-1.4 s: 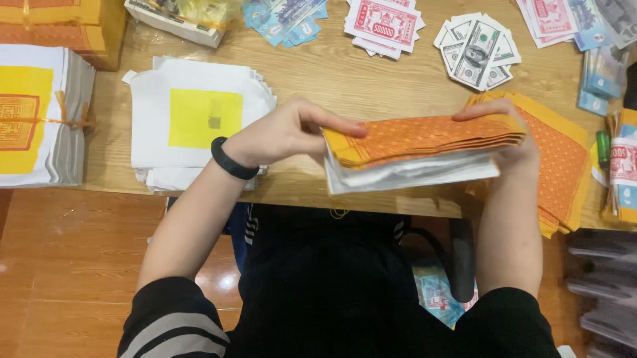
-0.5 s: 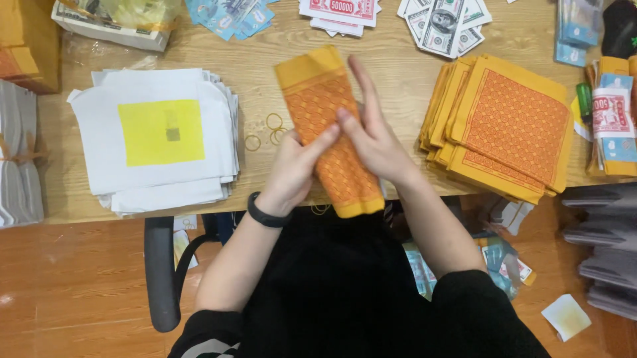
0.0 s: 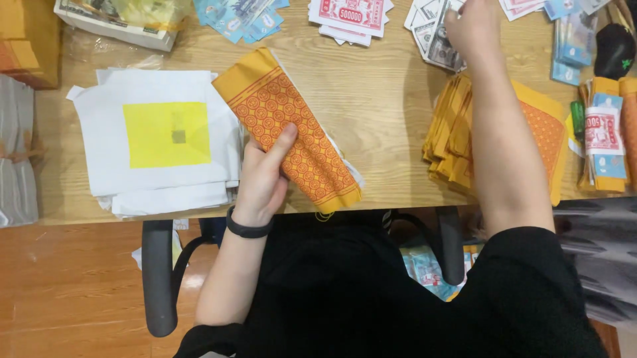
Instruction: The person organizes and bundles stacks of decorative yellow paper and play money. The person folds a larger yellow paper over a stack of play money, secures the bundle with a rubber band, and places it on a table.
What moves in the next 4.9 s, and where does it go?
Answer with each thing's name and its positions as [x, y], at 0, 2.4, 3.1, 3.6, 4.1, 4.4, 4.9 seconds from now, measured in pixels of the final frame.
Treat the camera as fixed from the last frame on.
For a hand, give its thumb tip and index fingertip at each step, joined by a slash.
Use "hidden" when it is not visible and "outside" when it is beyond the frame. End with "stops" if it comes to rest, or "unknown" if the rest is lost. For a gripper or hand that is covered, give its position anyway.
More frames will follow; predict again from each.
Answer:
folded orange patterned paper bundle: [289, 132] [216, 133] [216, 136] [226, 128] [240, 136] [232, 139] [232, 99]
play hundred-dollar bills: [448, 35] [183, 138] [181, 138] [193, 133] [198, 130] [211, 172] [215, 114]
blue play banknotes: [239, 12] hidden hidden [268, 31] [260, 100] [262, 137] hidden
left hand: [291, 129]/[289, 114] [192, 131]/[196, 124] [193, 134]/[198, 126] [208, 131]/[214, 117] [230, 129]/[235, 109] [212, 120]/[246, 100] [237, 121]/[221, 98]

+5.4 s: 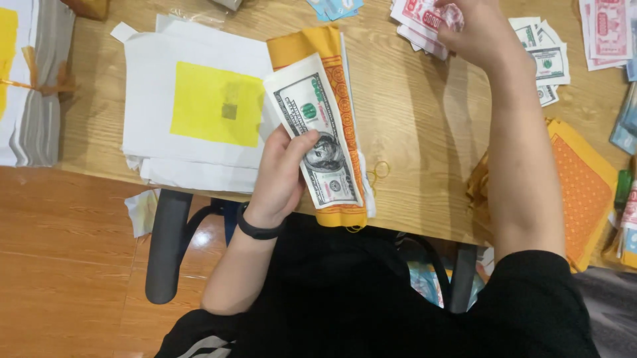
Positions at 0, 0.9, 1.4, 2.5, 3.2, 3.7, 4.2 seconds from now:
folded orange patterned paper bundle: [323, 129] [328, 110] [334, 110] [340, 111] [327, 100] [382, 125] [327, 101]
play hundred-dollar bills: [317, 134] [325, 110] [334, 110] [340, 119] [325, 119] [367, 135] [324, 112]
red 500000 play banknotes: [428, 15] [439, 55] [415, 96] [389, 106] [366, 104] [388, 158] [340, 119]
left hand: [315, 132]/[321, 115] [321, 109]/[321, 90] [338, 121]/[322, 92] [342, 125]/[327, 94] [333, 132]/[315, 98] [361, 145]/[335, 94] [316, 123]/[305, 82]
right hand: [448, 29]/[436, 4] [449, 53]/[435, 56] [412, 106]/[429, 88] [463, 116]/[503, 92] [353, 209]/[375, 125] [377, 154]/[396, 141] [391, 149]/[384, 146]

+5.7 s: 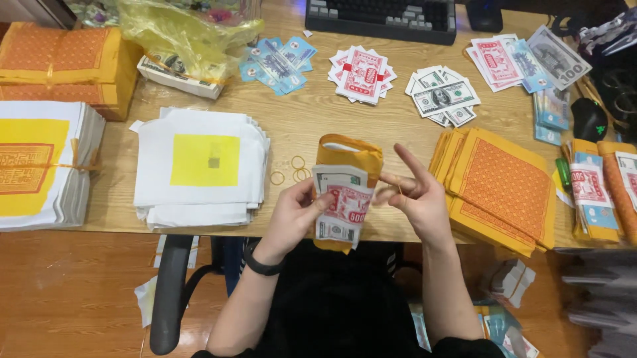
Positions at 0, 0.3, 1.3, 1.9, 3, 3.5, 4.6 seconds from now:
folded orange patterned paper bundle: [345, 192] [371, 188] [381, 183] [399, 142] [566, 158] [596, 176] [586, 179]
play hundred-dollar bills: [340, 204] [362, 200] hidden [395, 147] [561, 162] hidden hidden
red 500000 play banknotes: [347, 204] [362, 207] hidden [392, 153] [572, 139] [597, 172] [586, 171]
yellow rubber band: [396, 186] hidden hidden [390, 148] hidden hidden hidden
left hand: [336, 196]/[336, 188] [353, 196]/[349, 177] [313, 184]/[325, 189] [355, 168]/[352, 134] [340, 157]/[345, 144] [303, 163]/[309, 160] [258, 172]/[268, 178]
right hand: [387, 201]/[401, 146] [366, 198]/[405, 152] [381, 193]/[452, 160] [412, 137]/[428, 111] [582, 180]/[552, 144] [578, 190]/[606, 175] [476, 212]/[477, 175]

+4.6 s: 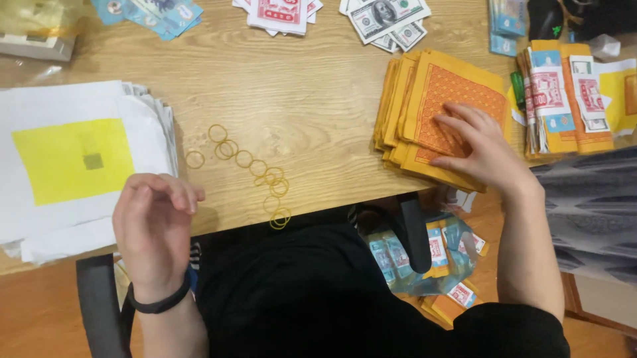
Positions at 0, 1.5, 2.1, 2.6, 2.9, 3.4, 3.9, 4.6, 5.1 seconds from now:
orange patterned paper sheets: [461, 109] [325, 101] [307, 123] [308, 120] [326, 175] [308, 120] [304, 122] [314, 92] [320, 107]
white paper sheets with yellow square: [76, 161] [81, 163] [96, 162] [90, 168] [225, 168] [306, 116] [303, 116] [320, 98] [310, 106]
left hand: [145, 187]/[165, 191] [98, 172]/[96, 157] [67, 116]/[63, 102] [56, 134]/[57, 126] [166, 135]/[178, 128] [263, 107]/[262, 100] [267, 105]/[256, 97] [297, 69]/[281, 62] [245, 112]/[232, 117]
right hand: [435, 163]/[435, 119] [349, 96]/[342, 89] [320, 123]/[335, 86] [339, 119]/[347, 92] [337, 129]/[336, 124] [345, 116]/[343, 95] [339, 118]/[345, 96] [420, 74]/[378, 66] [373, 119]/[378, 72]

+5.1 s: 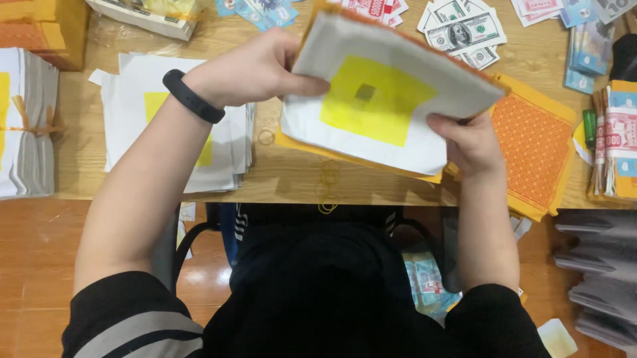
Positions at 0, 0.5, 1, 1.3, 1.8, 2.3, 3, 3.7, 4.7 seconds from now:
orange patterned paper sheets: [383, 104] [434, 203] [372, 141] [347, 143] [344, 150] [339, 143] [329, 150] [280, 152] [273, 110]
white paper sheets with yellow square: [376, 99] [451, 225] [398, 151] [375, 150] [368, 156] [363, 155] [337, 178] [311, 200] [282, 98]
play hundred-dollar bills: [463, 35] [463, 35] [463, 35] [463, 35] [459, 37] [400, 71] [335, 145] [278, 146] [264, 116]
blue play banknotes: [261, 9] [261, 9] [261, 9] [261, 9] [261, 9] [261, 9] [261, 9] outside [313, 52]
left hand: [326, 89]/[314, 93] [358, 163]/[393, 157] [371, 137]/[369, 122] [350, 140]/[354, 128] [345, 143]/[351, 133] [345, 132]/[347, 122] [311, 115]/[338, 117] [260, 136]/[274, 120] [255, 108]/[257, 91]
right hand: [432, 121]/[444, 80] [476, 144]/[452, 152] [394, 89]/[398, 61] [439, 28]/[430, 20] [475, 60]/[464, 22] [387, 69]/[392, 34] [343, 144]/[318, 136] outside [311, 62]/[303, 56]

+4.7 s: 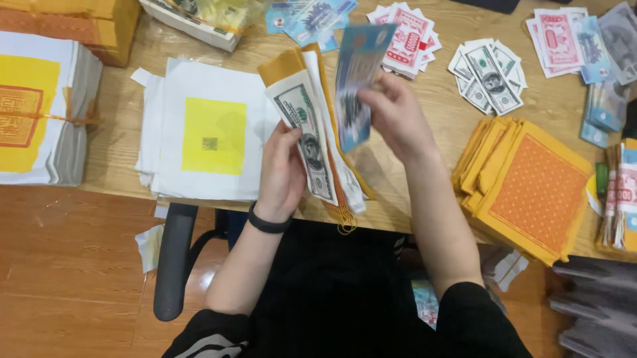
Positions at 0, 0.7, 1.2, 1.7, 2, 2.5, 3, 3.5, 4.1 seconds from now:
orange patterned paper sheets: [317, 134] [347, 155] [354, 149] [364, 154] [347, 150] [325, 155] [315, 159] [306, 160] [319, 158]
white paper sheets with yellow square: [326, 124] [371, 152] [357, 96] [366, 108] [347, 103] hidden hidden hidden hidden
play hundred-dollar bills: [307, 139] [348, 173] [364, 168] [368, 174] [355, 168] [332, 165] [321, 167] [305, 166] [318, 162]
red 500000 play banknotes with red band: [406, 42] [406, 42] [406, 42] [406, 42] [406, 42] [402, 40] [401, 36] [417, 8] [409, 115]
left hand: [300, 131]/[303, 115] [333, 150]/[330, 117] [340, 161]/[337, 131] [347, 170]/[341, 138] [337, 166]/[335, 140] [320, 161]/[317, 139] [308, 160]/[307, 135] [295, 157]/[293, 132] [305, 153]/[304, 131]
right hand: [358, 94]/[350, 87] [390, 152]/[372, 144] [376, 148]/[371, 125] [392, 148]/[385, 142] [368, 154]/[363, 131] [383, 36]/[403, 26] [386, 47]/[400, 20] [422, 29]/[418, 15] [407, 128]/[411, 119]

